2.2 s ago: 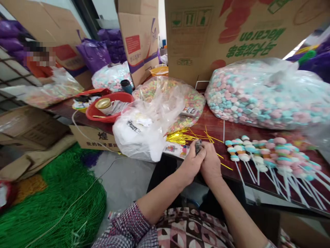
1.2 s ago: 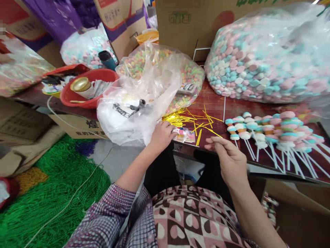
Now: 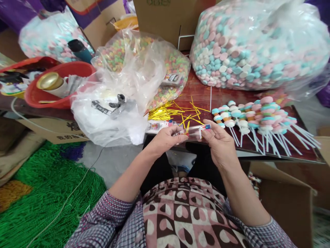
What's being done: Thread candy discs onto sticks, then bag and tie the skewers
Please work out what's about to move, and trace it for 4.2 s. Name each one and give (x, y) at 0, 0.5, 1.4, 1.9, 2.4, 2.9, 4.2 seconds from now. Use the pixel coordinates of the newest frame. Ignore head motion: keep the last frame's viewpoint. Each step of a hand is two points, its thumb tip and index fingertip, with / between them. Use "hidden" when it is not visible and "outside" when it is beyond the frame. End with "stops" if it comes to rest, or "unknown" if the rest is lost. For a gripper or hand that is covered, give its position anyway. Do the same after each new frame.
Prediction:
clear printed candy sleeve: (193, 132) (193, 136) (205, 139) (194, 127) (187, 120) (188, 123) (193, 135)
pastel candy skewer: hidden hidden hidden (233, 116) (230, 116) (225, 123) (218, 142)
left hand: (191, 136)/(186, 136) (191, 130)/(185, 139) (205, 135)/(201, 139) (193, 126)/(191, 128) (184, 120)/(183, 121) (183, 122)/(185, 123) (187, 131)/(192, 134)
right hand: (201, 130)/(202, 120) (204, 130)/(203, 140) (211, 131)/(207, 138) (234, 124)/(235, 127) (243, 122)/(236, 122) (250, 149)/(247, 144) (257, 155)/(251, 158)

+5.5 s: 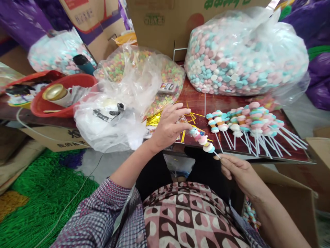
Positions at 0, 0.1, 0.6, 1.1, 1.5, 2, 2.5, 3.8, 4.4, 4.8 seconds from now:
clear printed candy sleeve: (188, 128) (188, 126) (187, 111) (190, 108) (191, 102) (189, 107) (179, 117) (190, 118) (186, 121) (184, 120)
pastel candy skewer: (202, 140) (202, 139) (197, 134) (196, 131) (194, 128) (191, 117) (181, 120) (189, 117) (186, 121) (184, 121)
left hand: (188, 126)/(191, 129) (189, 125)/(193, 126) (197, 113)/(197, 101) (203, 116)/(203, 111) (195, 120)/(204, 109) (203, 124)/(203, 127) (185, 108)/(188, 98) (197, 132)/(194, 141) (191, 131)/(190, 134) (196, 129)/(198, 125)
right hand: (222, 159)/(214, 158) (218, 159)/(211, 159) (212, 154)/(203, 152) (205, 152)/(199, 154) (203, 151)/(198, 155) (198, 146)/(192, 150) (197, 150)/(191, 149) (200, 146)/(196, 146) (195, 148)/(189, 138) (190, 151)/(186, 144)

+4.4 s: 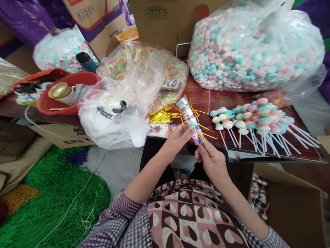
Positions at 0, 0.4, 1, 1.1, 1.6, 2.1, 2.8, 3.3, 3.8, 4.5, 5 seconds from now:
clear printed candy sleeve: (189, 118) (187, 117) (211, 141) (209, 139) (202, 130) (173, 120) (185, 122) (190, 123) (191, 123) (204, 131) (198, 122)
pastel candy skewer: (189, 118) (187, 118) (210, 144) (208, 140) (201, 131) (173, 121) (185, 124) (190, 124) (190, 124) (203, 132) (197, 124)
gold twist tie: hidden hidden (199, 133) (199, 133) (202, 130) (204, 128) (182, 132) (187, 136) (187, 137) (194, 144) (193, 135)
left hand: (195, 128)/(194, 131) (200, 126)/(202, 122) (213, 157)/(212, 169) (209, 150)/(202, 154) (193, 140)/(186, 145) (176, 127)/(176, 135) (186, 133)/(184, 137) (185, 133)/(184, 142) (187, 131)/(185, 140) (196, 139)/(192, 151) (193, 132)/(191, 143)
right hand: (198, 145)/(192, 135) (194, 148)/(189, 142) (208, 144)/(197, 133) (203, 142)/(204, 136) (196, 133)/(198, 133) (210, 131)/(210, 133) (188, 135)/(190, 134) (189, 139)/(189, 136) (190, 137)/(189, 139) (195, 141)/(194, 140) (194, 136)/(192, 138)

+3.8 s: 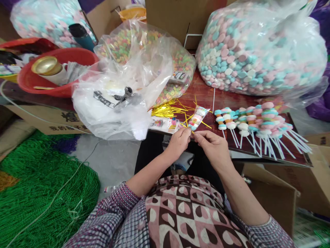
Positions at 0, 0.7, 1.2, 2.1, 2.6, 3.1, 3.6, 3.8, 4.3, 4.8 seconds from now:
clear printed candy sleeve: (197, 119) (211, 128) (205, 119) (202, 126) (202, 139) (243, 188) hidden hidden hidden hidden
pastel candy skewer: (196, 121) (210, 130) (204, 121) (201, 129) (202, 142) (244, 190) hidden hidden hidden hidden
gold twist tie: (191, 133) (200, 141) (198, 132) (205, 119) (206, 129) (240, 185) hidden hidden hidden hidden
clear printed candy sleeve: hidden hidden hidden hidden hidden hidden (174, 126) (174, 124) (201, 138) (203, 139)
left hand: (192, 127)/(189, 136) (202, 135)/(198, 148) (199, 129)/(194, 139) (196, 125)/(191, 142) (194, 150)/(202, 157) (190, 140)/(194, 142) (164, 120)/(163, 121) (164, 115)/(164, 120) (206, 140)/(199, 143) (203, 143)/(195, 144)
right hand: (195, 134)/(193, 135) (201, 138)/(199, 137) (200, 133)/(196, 134) (205, 133)/(206, 137) (208, 140)/(209, 143) (240, 176)/(235, 177) unknown

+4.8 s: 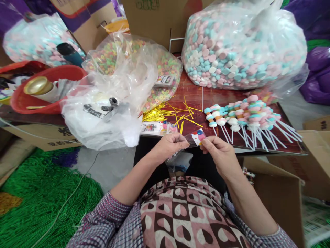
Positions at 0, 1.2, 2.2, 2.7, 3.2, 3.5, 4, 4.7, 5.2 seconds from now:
clear printed candy sleeve: (193, 139) (192, 142) (176, 130) (184, 135) (188, 142) (187, 145) (186, 145) (186, 145) (183, 134)
pastel candy skewer: hidden hidden (215, 124) (210, 144) (210, 147) (205, 151) (203, 149) (198, 151) (195, 143)
left hand: (192, 144)/(186, 146) (189, 137)/(184, 142) (166, 122)/(167, 138) (172, 124)/(169, 138) (178, 131)/(173, 142) (182, 136)/(173, 147) unknown
right hand: (201, 139)/(201, 142) (204, 133)/(207, 151) (223, 147)/(220, 146) (233, 162)/(227, 161) (239, 160)/(236, 158) (233, 162)/(230, 165) (224, 164)/(222, 166) (221, 163)/(217, 166) (211, 158)/(208, 167)

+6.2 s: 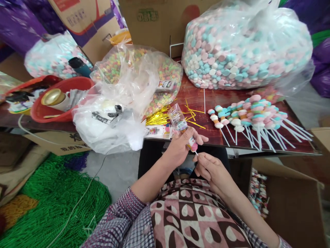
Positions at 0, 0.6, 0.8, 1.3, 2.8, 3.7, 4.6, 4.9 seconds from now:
clear printed candy sleeve: (181, 125) (185, 125) (185, 133) (186, 129) (211, 141) (158, 123) (172, 120) (175, 118)
pastel candy skewer: (187, 135) (186, 127) (182, 128) (184, 127) (211, 141) (158, 124) (172, 121) (175, 120)
gold twist tie: hidden hidden hidden hidden hidden (189, 111) (173, 132) (176, 135)
left hand: (192, 126)/(196, 136) (199, 139)/(200, 138) (191, 129)/(193, 125) (196, 139)/(196, 143) (209, 154)/(202, 158) (160, 129)/(164, 137) (175, 131)/(173, 136) unknown
right hand: (198, 153)/(194, 160) (196, 151)/(193, 156) (195, 152)/(192, 156) (200, 151)/(201, 137) (202, 144)/(203, 138) (194, 117)/(191, 118) (178, 131)/(178, 133) (177, 133)/(177, 134)

